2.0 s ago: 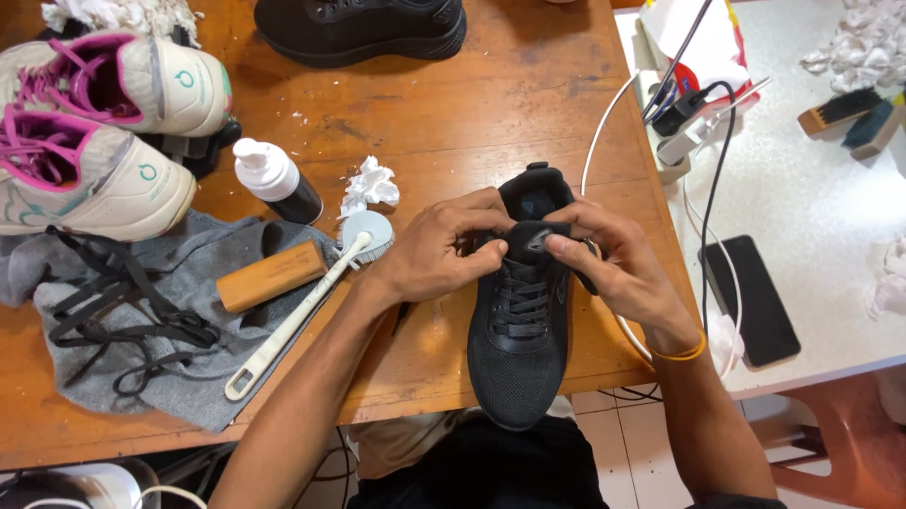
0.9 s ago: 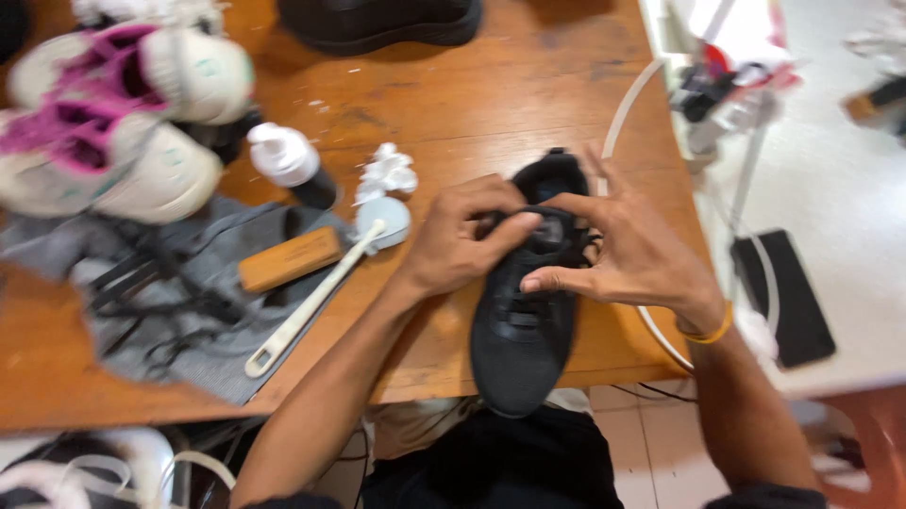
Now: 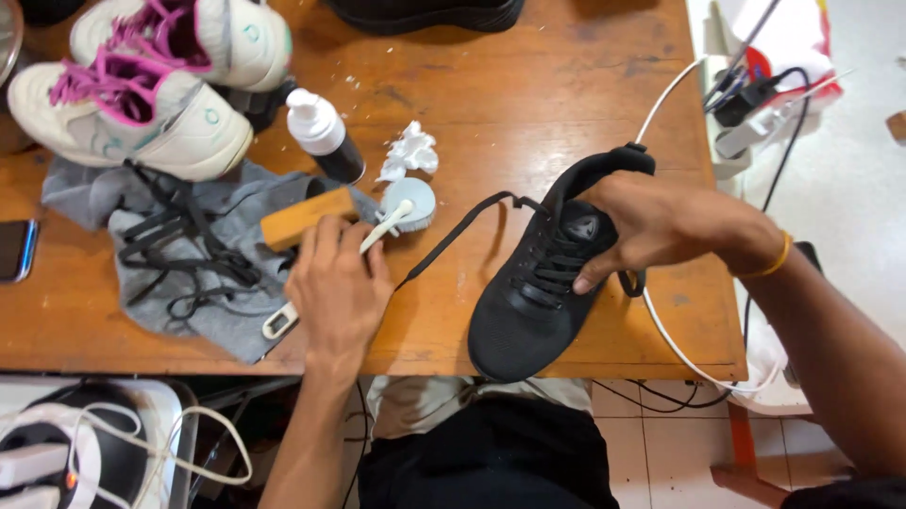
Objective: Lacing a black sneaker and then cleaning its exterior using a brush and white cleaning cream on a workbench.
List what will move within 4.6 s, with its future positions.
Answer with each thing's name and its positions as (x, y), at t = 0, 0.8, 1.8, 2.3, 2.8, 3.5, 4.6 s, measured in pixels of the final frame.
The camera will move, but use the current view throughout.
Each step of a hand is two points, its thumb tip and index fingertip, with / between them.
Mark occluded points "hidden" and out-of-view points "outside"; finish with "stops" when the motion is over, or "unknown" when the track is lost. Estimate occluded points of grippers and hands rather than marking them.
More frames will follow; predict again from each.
black laced sneaker: (549, 276) (595, 119) (649, 200) (585, 184) (613, 208) (607, 204) (609, 211)
white long-handled round brush: (362, 247) (530, 256) (539, 215) (600, 253) (580, 141) (590, 119) (581, 144)
left hand: (374, 246)/(369, 233) (606, 301)/(552, 268) (600, 250)/(612, 235) (599, 259)/(625, 239) (624, 182)/(633, 129) (644, 141)/(643, 134) (625, 167)/(618, 160)
right hand: (578, 296)/(590, 258) (741, 173)/(600, 123) (663, 195)/(637, 132) (701, 132)/(680, 130) (658, 142)/(650, 112) (822, 136)/(805, 121) (772, 131)/(768, 126)

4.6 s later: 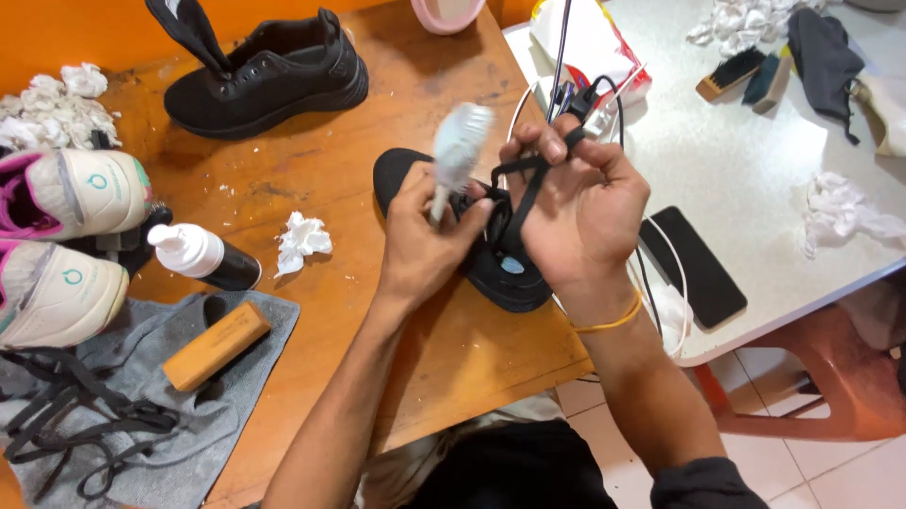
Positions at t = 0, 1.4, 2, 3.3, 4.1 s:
black laced sneaker: (488, 240) (487, 245) (488, 235) (470, 249) (472, 243)
white long-handled round brush: (443, 191) (481, 172) (475, 170) (487, 179) (464, 169)
left hand: (488, 200)/(480, 195) (508, 201)/(501, 196) (485, 205)/(490, 205) (512, 211)/(499, 199) (501, 173)/(489, 195)
right hand: (578, 144)/(574, 141) (509, 243)/(510, 227) (547, 308)/(562, 225) (502, 232)/(510, 254) (532, 210)/(532, 225)

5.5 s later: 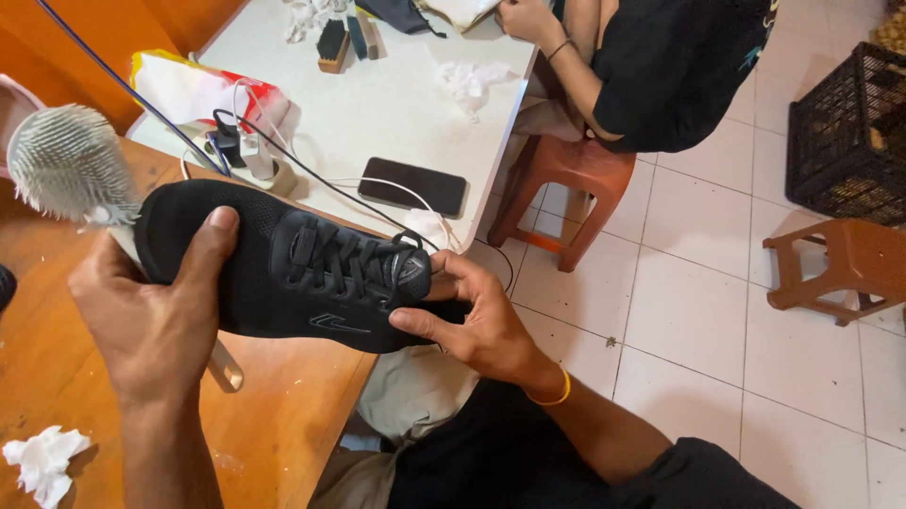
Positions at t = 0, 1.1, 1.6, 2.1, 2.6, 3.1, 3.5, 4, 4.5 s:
black laced sneaker: (294, 269) (292, 258) (260, 254) (280, 210) (288, 165) (271, 197) (267, 176) (313, 179) (339, 199)
white long-handled round brush: (120, 233) (132, 246) (117, 264) (75, 268) (265, 231) (179, 214) (155, 176) (307, 234) (205, 218)
left hand: (218, 212)/(200, 234) (221, 223)/(190, 217) (180, 234)/(179, 228) (62, 305)/(90, 346) (251, 245)/(293, 198) (173, 214)/(210, 145) (132, 222)/(161, 133) (295, 249)/(313, 205) (210, 241)/(211, 175)
right hand: (394, 319)/(398, 287) (386, 279)/(361, 270) (344, 302)/(310, 273) (346, 244)/(319, 244) (401, 202)/(328, 204) (379, 179)/(289, 180) (346, 227)/(371, 282) (353, 278)/(342, 266) (335, 245)/(318, 230)

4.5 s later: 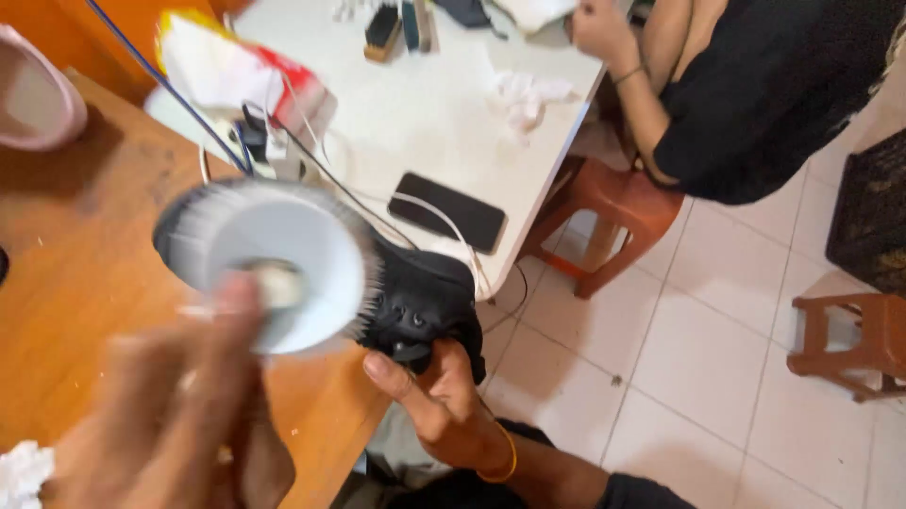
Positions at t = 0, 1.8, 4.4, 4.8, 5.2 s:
black laced sneaker: (379, 290) (278, 371) (343, 313) (305, 337) (344, 341)
white long-handled round brush: (219, 325) hidden (297, 397) (234, 441) (263, 449)
right hand: (367, 354)/(349, 320) (301, 473)/(300, 462) (302, 435)/(296, 401) (322, 458)/(326, 372) (352, 457)/(368, 424)

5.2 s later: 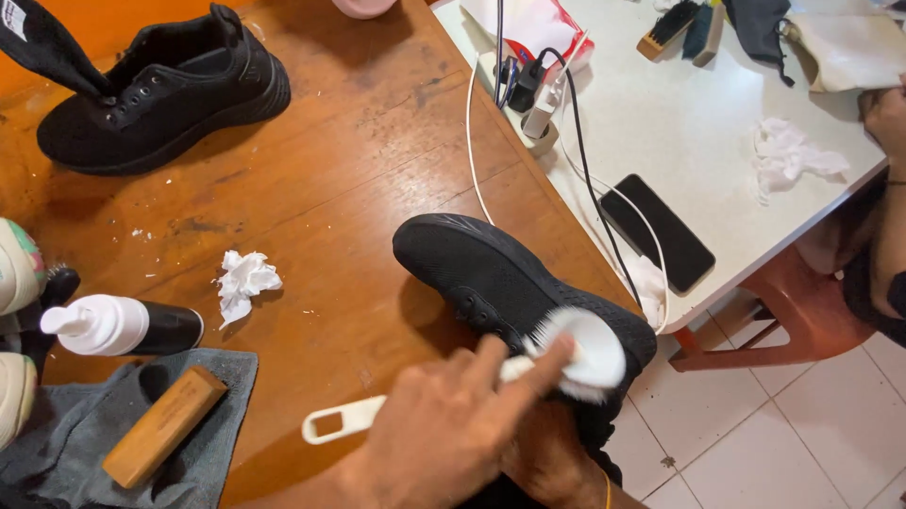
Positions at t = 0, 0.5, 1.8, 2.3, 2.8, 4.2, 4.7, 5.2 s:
black laced sneaker: (524, 304) (525, 317) (509, 277) (508, 251) (507, 261) (522, 215) (549, 194) (559, 190)
white long-handled round brush: (495, 376) (538, 412) (414, 294) (372, 243) (386, 252) (442, 266) (507, 358) (504, 321)
left hand: (489, 384)/(549, 324) (501, 380)/(564, 317) (413, 278)/(439, 215) (389, 254)/(430, 198) (378, 239)/(431, 191) (438, 276)/(503, 242) (516, 351)/(569, 333) (517, 321)/(566, 302)
right hand: (490, 408)/(511, 388) (543, 386)/(586, 334) (571, 330)/(560, 312) (571, 319)/(560, 282) (586, 310)/(562, 270) (623, 229)/(608, 219) (633, 224)/(592, 202) (633, 226)/(595, 198)

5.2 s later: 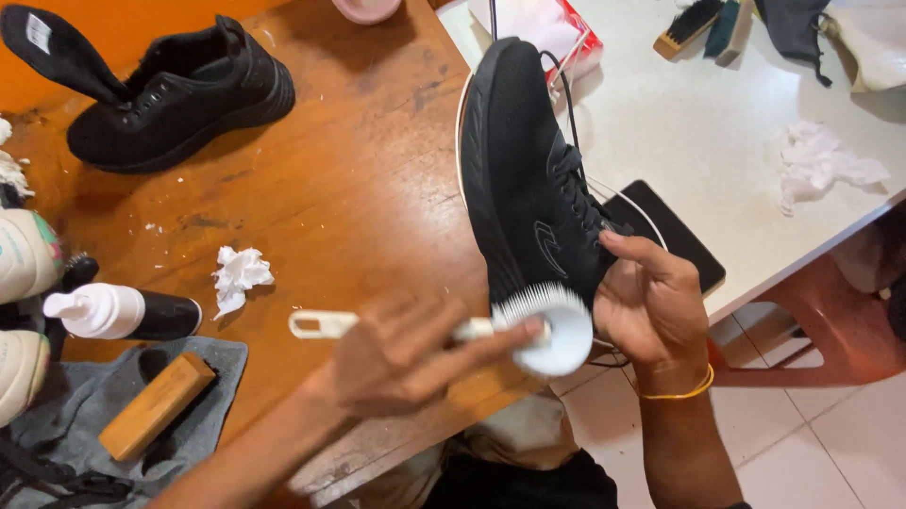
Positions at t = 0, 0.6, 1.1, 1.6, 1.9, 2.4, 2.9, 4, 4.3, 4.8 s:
black laced sneaker: (531, 198) (504, 196) (483, 212) (498, 190) (502, 195) (510, 185) (514, 200) (516, 201) (498, 201) (382, 219)
white long-handled round brush: (464, 329) (446, 256) (426, 282) (449, 285) (426, 254) (452, 303) (375, 182) (413, 191) (413, 191) (389, 338)
left hand: (480, 330)/(526, 314) (439, 260)/(492, 220) (433, 282)/(492, 250) (463, 286)/(497, 256) (424, 259)/(480, 240) (472, 323)/(515, 285) (402, 223)/(437, 190) (429, 223)/(472, 173) (436, 243)/(472, 203) (393, 334)/(426, 286)
right hand: (606, 237)/(568, 207) (601, 227)/(556, 205) (624, 205)/(519, 203) (614, 187)/(530, 183) (597, 197)/(545, 176) (598, 205)/(593, 211) (594, 203)/(545, 185) (634, 180)/(567, 203) (640, 187)/(568, 212) (535, 164)/(401, 189)

